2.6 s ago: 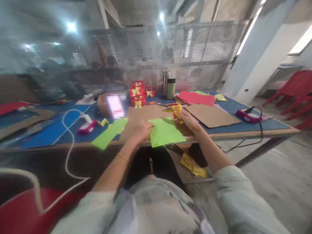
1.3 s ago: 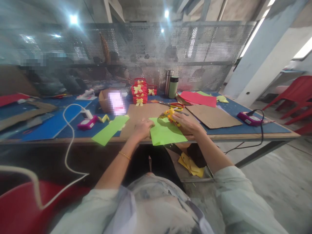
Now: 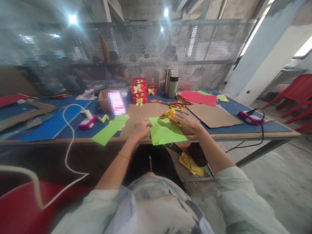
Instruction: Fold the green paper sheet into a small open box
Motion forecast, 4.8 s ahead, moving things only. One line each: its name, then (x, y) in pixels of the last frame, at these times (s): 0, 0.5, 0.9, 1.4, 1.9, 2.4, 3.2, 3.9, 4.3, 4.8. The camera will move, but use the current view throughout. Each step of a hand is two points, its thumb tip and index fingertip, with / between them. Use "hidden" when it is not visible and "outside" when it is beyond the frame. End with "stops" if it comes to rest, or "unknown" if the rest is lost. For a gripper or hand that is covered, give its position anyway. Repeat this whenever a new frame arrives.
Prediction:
yellow hot glue gun: (175, 117) (175, 116) (175, 117) (174, 118) (202, 109) (205, 114) stops
right hand: (172, 116)/(173, 123) (173, 115)/(173, 122) (173, 116)/(173, 123) (171, 118)/(173, 124) (199, 110)/(198, 109) (190, 114)/(191, 118) (169, 125)/(169, 113) (161, 117)/(163, 122) (161, 124)/(159, 121) (161, 124)/(161, 124)

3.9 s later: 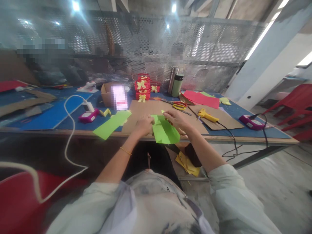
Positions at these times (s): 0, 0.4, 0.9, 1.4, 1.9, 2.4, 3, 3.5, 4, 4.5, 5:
right hand: (163, 114)/(165, 120) (163, 122)/(161, 119) (163, 122)/(162, 122) (161, 121)/(157, 119) (160, 121)/(157, 119) (160, 121)/(159, 118) (160, 120)/(157, 116) (161, 120)/(159, 117) (161, 120)/(158, 117) (162, 123)/(158, 121) (167, 119)/(162, 117)

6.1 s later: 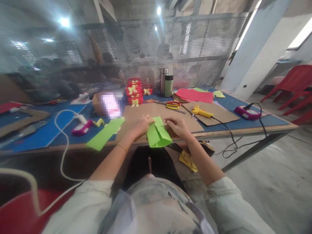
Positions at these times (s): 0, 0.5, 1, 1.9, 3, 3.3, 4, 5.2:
green square paper sheet: (158, 133) (158, 132) (158, 133) (149, 140) (149, 141) (148, 138) (153, 137) (157, 132)
left hand: (150, 122)/(156, 124) (154, 126)/(155, 123) (153, 121)/(155, 123) (155, 127)/(156, 128) (158, 129)/(159, 132) (158, 129)/(157, 132) (160, 126)/(161, 125) (149, 123)/(153, 127)
right hand: (167, 122)/(163, 121) (165, 140)/(159, 118) (170, 125)/(165, 118) (167, 135)/(162, 134) (172, 142)/(164, 140) (171, 142)/(165, 143) (176, 138)/(169, 135) (158, 127)/(157, 130)

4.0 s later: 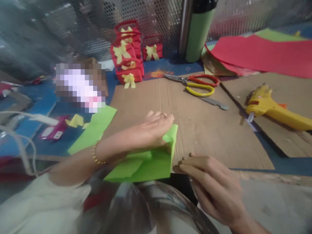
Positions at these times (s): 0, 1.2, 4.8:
green square paper sheet: (151, 159) (158, 155) (160, 158)
left hand: (167, 136)/(168, 133) (147, 131)/(153, 136) (141, 136)/(143, 135)
right hand: (196, 179)/(182, 172) (159, 151)/(158, 150) unknown

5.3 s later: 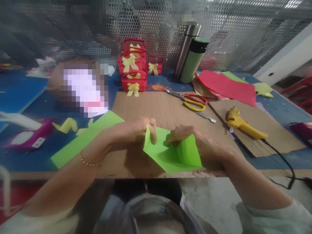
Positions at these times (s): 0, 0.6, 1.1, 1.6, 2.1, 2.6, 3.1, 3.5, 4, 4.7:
green square paper sheet: (171, 151) (173, 150) (168, 140) (163, 145) (164, 141) (155, 137) (154, 153) (159, 153) (159, 140) (162, 149)
right hand: (176, 150)/(166, 147) (172, 139)/(172, 137) (170, 137)/(174, 132) (168, 132)/(165, 127) (164, 126)/(168, 123) (162, 128)/(164, 125) (161, 130)/(161, 129) (157, 129)/(156, 127) (159, 130)/(156, 95) (164, 135)/(167, 131)

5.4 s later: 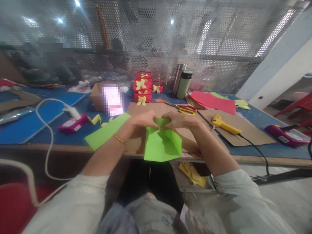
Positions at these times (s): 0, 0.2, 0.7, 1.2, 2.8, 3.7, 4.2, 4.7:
green square paper sheet: (162, 141) (164, 144) (161, 140) (159, 137) (162, 132) (163, 131) stops
left hand: (158, 129)/(155, 129) (159, 130)/(155, 129) (159, 128)/(163, 123) (157, 126)/(158, 114) (155, 124)/(158, 120) (156, 122)/(158, 120) (154, 120)/(157, 117) (154, 119)/(156, 116)
right hand: (162, 130)/(164, 127) (160, 130)/(165, 127) (165, 127)/(166, 126) (168, 125)/(171, 125) (166, 123)/(166, 121) (168, 123)/(167, 120) (167, 121)/(167, 117) (166, 119)/(167, 118)

